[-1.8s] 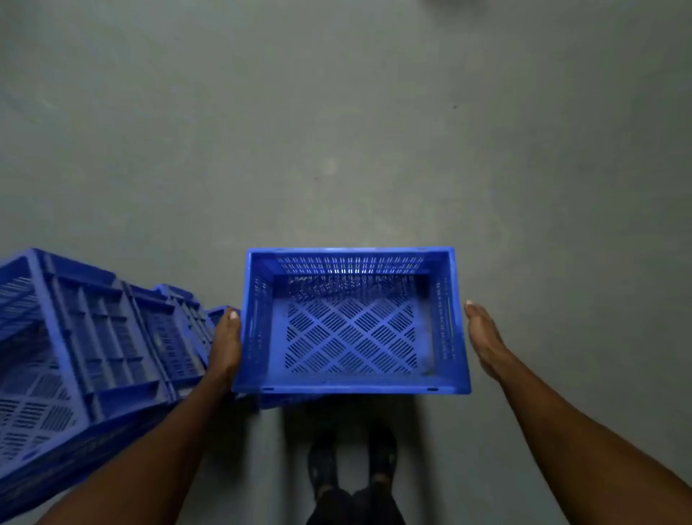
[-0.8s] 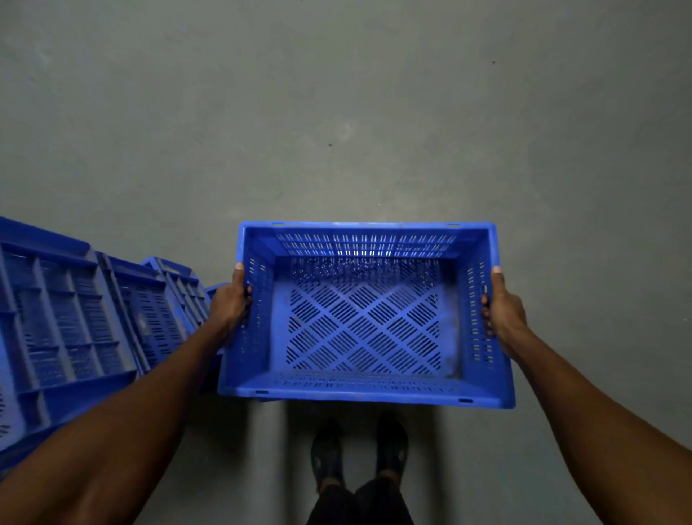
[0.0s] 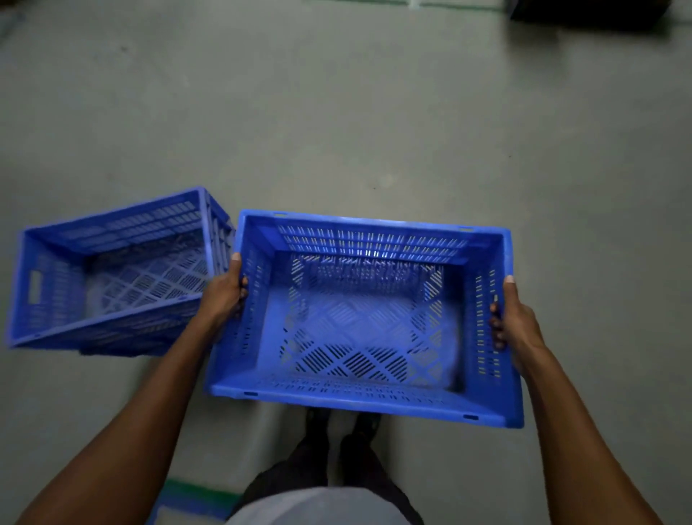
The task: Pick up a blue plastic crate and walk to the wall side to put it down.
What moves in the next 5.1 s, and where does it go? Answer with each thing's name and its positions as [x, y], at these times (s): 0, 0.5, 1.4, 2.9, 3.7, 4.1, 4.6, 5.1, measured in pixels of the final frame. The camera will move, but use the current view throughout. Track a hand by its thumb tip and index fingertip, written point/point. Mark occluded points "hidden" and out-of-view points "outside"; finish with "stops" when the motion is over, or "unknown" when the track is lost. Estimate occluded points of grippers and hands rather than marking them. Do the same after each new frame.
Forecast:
shallow blue crate with lattice bottom: [368, 318] [199, 433] outside hidden outside outside outside outside
left hand: [241, 251]/[245, 287] outside/[7, 514] unknown
right hand: [510, 275]/[495, 309] [319, 265]/[333, 305] outside unknown

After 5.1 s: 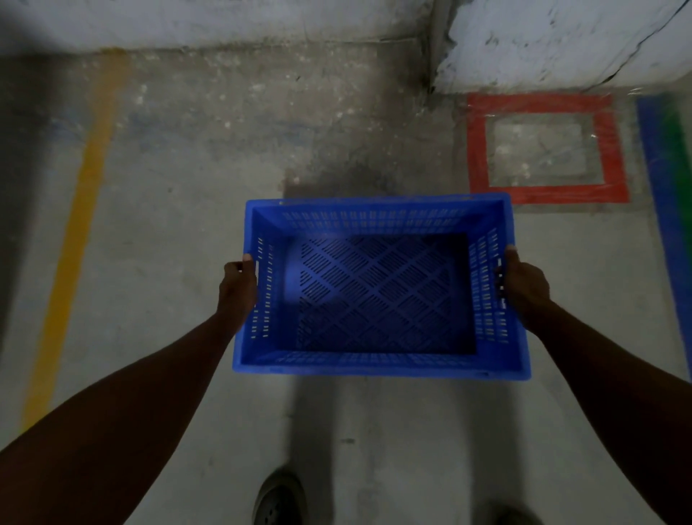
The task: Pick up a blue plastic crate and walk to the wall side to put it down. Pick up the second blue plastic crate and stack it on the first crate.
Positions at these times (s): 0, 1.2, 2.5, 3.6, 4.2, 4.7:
shallow blue crate with lattice bottom: [381, 287] [373, 303] stops

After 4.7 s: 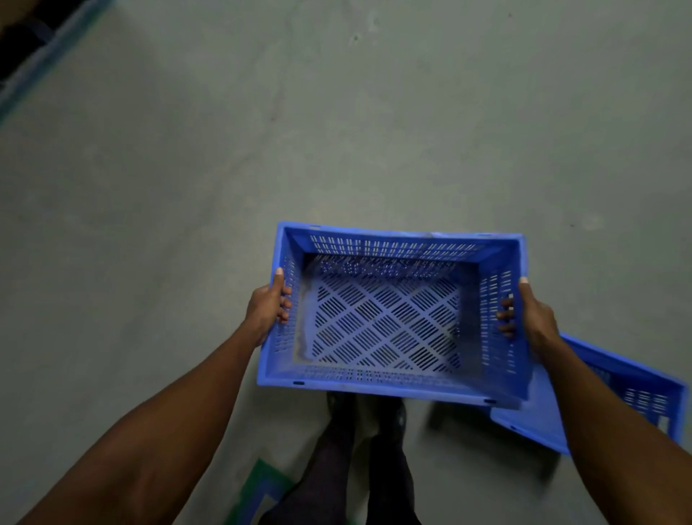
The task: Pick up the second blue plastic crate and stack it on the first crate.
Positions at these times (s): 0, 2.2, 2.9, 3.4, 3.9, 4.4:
deep blue crate with lattice bottom: [394, 314] outside hidden outside outside outside

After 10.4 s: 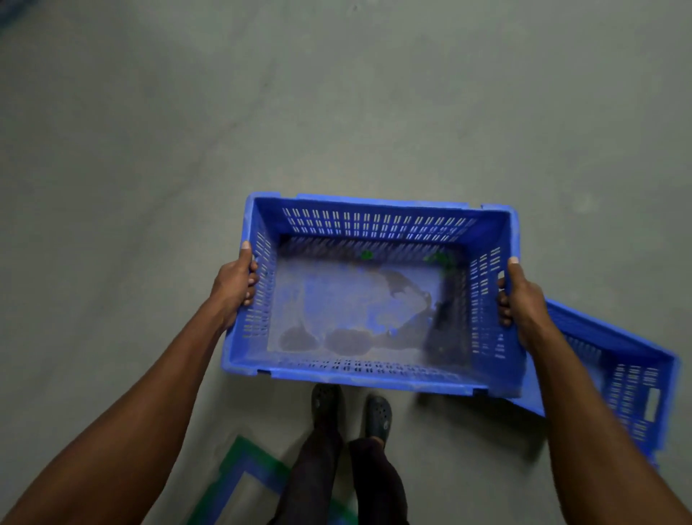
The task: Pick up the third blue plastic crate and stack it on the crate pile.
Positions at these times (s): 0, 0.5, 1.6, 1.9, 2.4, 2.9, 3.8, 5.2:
blue crate with stained solid bottom: [376, 296] [313, 497] hidden hidden hidden hidden outside outside
left hand: [248, 240]/[253, 268] outside unknown
right hand: [514, 257]/[501, 287] [528, 389]/[519, 441] unknown

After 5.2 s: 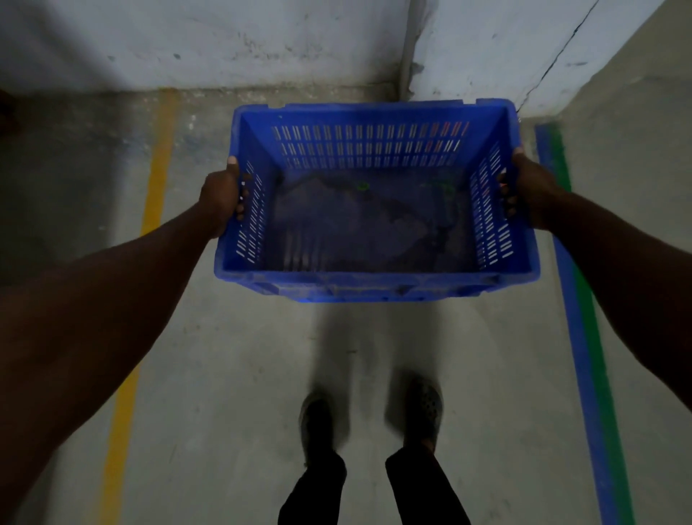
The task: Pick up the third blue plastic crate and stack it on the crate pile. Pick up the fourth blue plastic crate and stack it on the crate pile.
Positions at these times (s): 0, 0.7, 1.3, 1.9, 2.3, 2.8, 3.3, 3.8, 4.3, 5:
blue crate with stained solid bottom: [376, 197] [368, 174] [379, 189] [377, 193] [370, 199] [370, 199] [370, 199] hidden hidden hidden
left hand: [230, 156]/[249, 184] [214, 131]/[238, 157] [233, 153]/[252, 179] [230, 157]/[248, 183] [201, 148]/[209, 151] unknown
right hand: [519, 148]/[501, 181] [516, 120]/[500, 153] [516, 135]/[498, 171] [517, 141]/[497, 174] [546, 145]/[532, 169] unknown

